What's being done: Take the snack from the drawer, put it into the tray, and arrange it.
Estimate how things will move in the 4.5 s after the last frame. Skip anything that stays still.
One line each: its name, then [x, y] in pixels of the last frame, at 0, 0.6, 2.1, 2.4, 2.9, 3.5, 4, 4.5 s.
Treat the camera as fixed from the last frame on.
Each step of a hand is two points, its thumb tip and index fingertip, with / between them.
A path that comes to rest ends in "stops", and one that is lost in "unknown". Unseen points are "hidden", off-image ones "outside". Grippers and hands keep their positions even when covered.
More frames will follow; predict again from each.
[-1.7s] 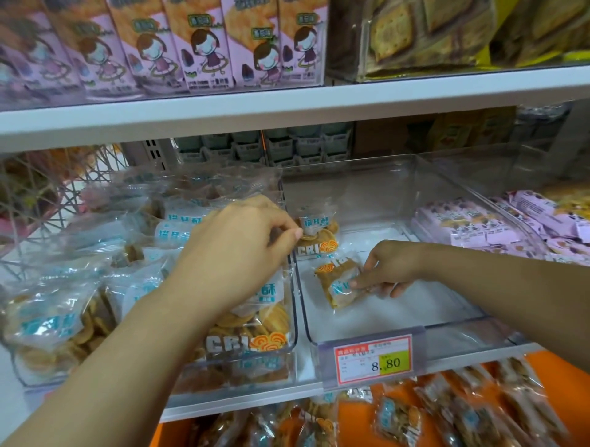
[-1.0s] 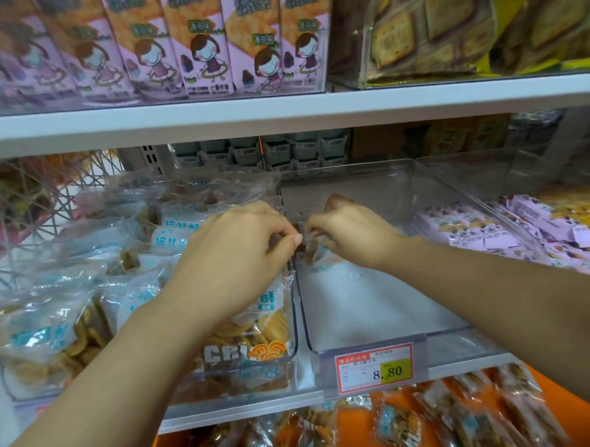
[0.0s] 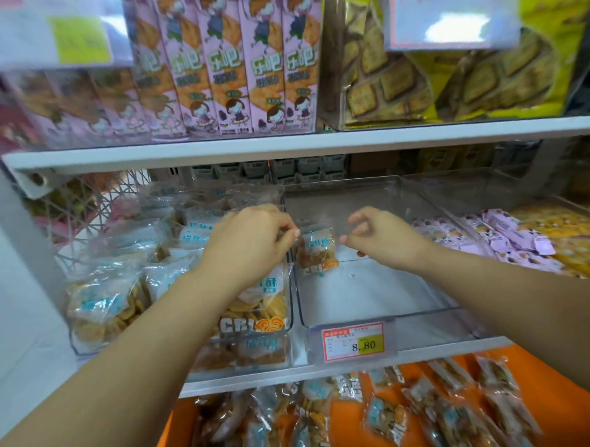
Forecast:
bunch of clear snack packets: hidden outside outside outside outside [583, 426] [428, 253] [458, 270]
left hand: [297, 224]/[296, 231] [349, 414]/[357, 405] outside outside outside/[412, 429] [402, 375]/[442, 295] [370, 247]/[370, 210] [422, 280]/[418, 250]
right hand: [337, 235]/[346, 220] [428, 445]/[422, 441] outside/[412, 442] outside outside/[450, 439] [559, 378]/[507, 320] [433, 266]/[422, 219] [478, 278]/[445, 242]

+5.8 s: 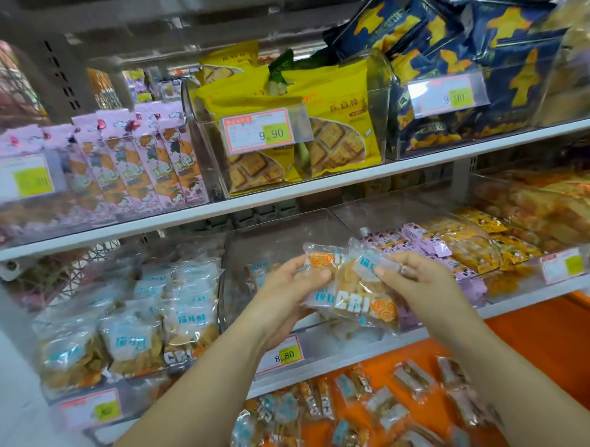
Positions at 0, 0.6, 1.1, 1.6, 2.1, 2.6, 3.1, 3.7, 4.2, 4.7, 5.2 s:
bunch of clear snack packets: [352, 286] [436, 313] [406, 300] [424, 319] [311, 348] [118, 302] [174, 313] [186, 302] [170, 304] [177, 299] [185, 299]
left hand: [331, 278]/[331, 260] [350, 291]/[344, 243] [334, 289]/[345, 293] [339, 286]/[346, 302] [345, 346]/[331, 298] [227, 328]/[224, 296] [218, 330]/[224, 307] [219, 327]/[226, 306] [226, 331]/[226, 307] [224, 329]/[225, 307] [225, 334]/[226, 311]
right hand: [374, 266]/[373, 264] [366, 298]/[365, 297] [364, 284]/[360, 285] [368, 284]/[369, 285] [334, 342]/[339, 273] [276, 274]/[279, 247] [269, 304]/[265, 280] [264, 293]/[267, 265] [266, 319]/[257, 263] [271, 302]/[269, 250] [312, 278]/[310, 263]

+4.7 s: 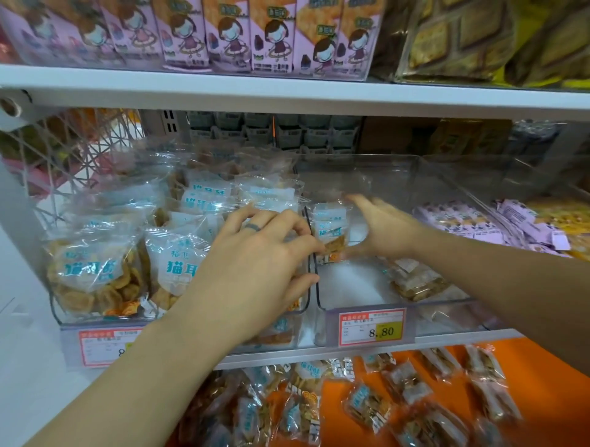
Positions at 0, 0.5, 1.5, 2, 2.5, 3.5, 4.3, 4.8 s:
bunch of clear snack packets: [329, 232] [331, 216] stops
clear snack packet with blue label: hidden [410, 260] hidden [342, 251] stops
clear snack packet with blue label: hidden hidden [419, 269] [403, 256] [393, 249] [354, 292] stops
clear snack packet with blue label: [419, 281] [419, 281] [419, 281] [419, 281] [419, 281] [410, 283] [413, 235] [375, 226]
left hand: [313, 281]/[314, 253] [311, 288]/[314, 257] [362, 251]/[368, 183] [305, 286]/[316, 248] [308, 278]/[314, 244] [309, 279]/[314, 245] [339, 266]/[333, 232] [377, 259]/[347, 159]
right hand: [339, 254]/[344, 191] [403, 239]/[399, 219] [413, 240]/[416, 194] [342, 253]/[342, 221] [385, 260]/[395, 226] [403, 293]/[399, 274] [432, 250]/[448, 240] [417, 277]/[428, 172]

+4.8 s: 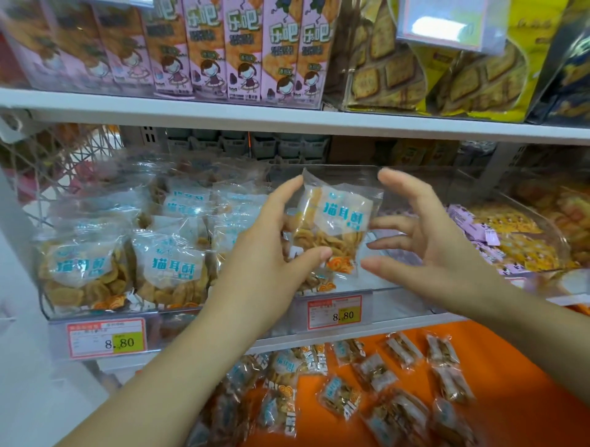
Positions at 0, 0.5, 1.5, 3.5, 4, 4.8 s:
clear snack packet with blue label: [332, 224] [319, 275] [310, 269] [302, 272] stops
bunch of clear snack packets: [398, 419] [398, 419] [398, 419] outside outside [412, 403]
left hand: [331, 249]/[306, 169] [284, 258]/[289, 226] [287, 249]/[291, 223] outside/[419, 446] outside [414, 417]/[414, 372]
right hand: [357, 259]/[365, 180] [330, 271]/[325, 260] [310, 274]/[305, 230] outside/[424, 425] outside [452, 420]/[430, 395]

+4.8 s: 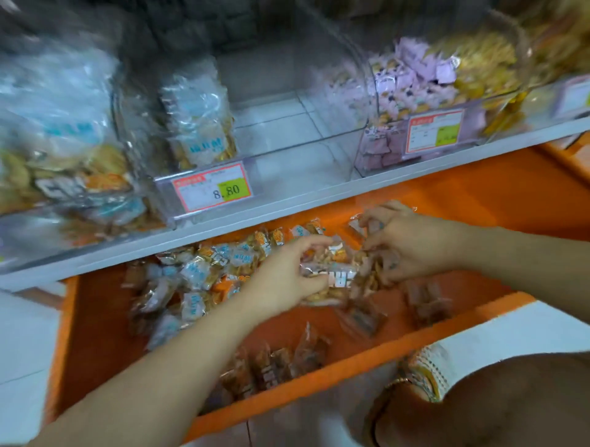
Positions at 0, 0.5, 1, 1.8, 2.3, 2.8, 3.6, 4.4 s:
bunch of clear snack packets: [346, 269] [195, 170] outside [155, 3] [302, 67] [310, 44] [196, 161] [204, 156]
left hand: [332, 280]/[337, 241] [164, 205]/[156, 99] outside [190, 28]/outside [312, 68]/[289, 28] [285, 12]/[283, 6] [140, 149]/[148, 124] [145, 148]/[154, 156]
right hand: [374, 277]/[359, 259] [304, 188]/[279, 134] [118, 98]/[112, 20] [289, 56]/outside [338, 104]/[331, 53] [314, 74]/outside [210, 153]/[190, 131] [280, 152]/[275, 147]

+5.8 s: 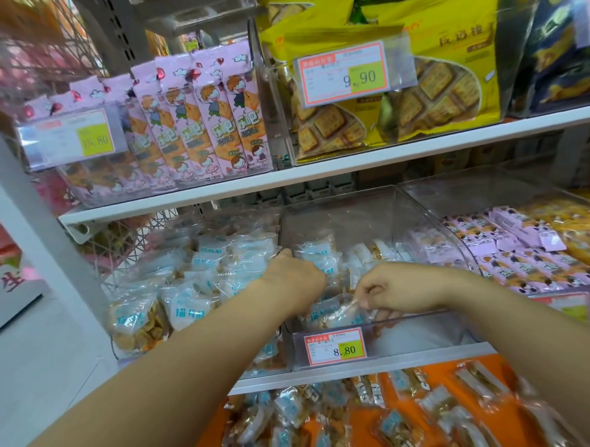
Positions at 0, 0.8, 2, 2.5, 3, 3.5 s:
clear snack packet with blue label: [373, 256] [373, 256] [373, 256] [368, 281] [361, 270] [414, 264]
left hand: [305, 291]/[309, 292] [308, 313]/[309, 302] [305, 338]/[313, 312] [321, 316]/[324, 292] [352, 293]/[357, 276] [396, 276]/[370, 246]
right hand: [358, 303]/[357, 313] [343, 311]/[338, 325] [330, 300]/[336, 310] [383, 288]/[370, 274] [363, 292]/[372, 283] [403, 261]/[398, 259]

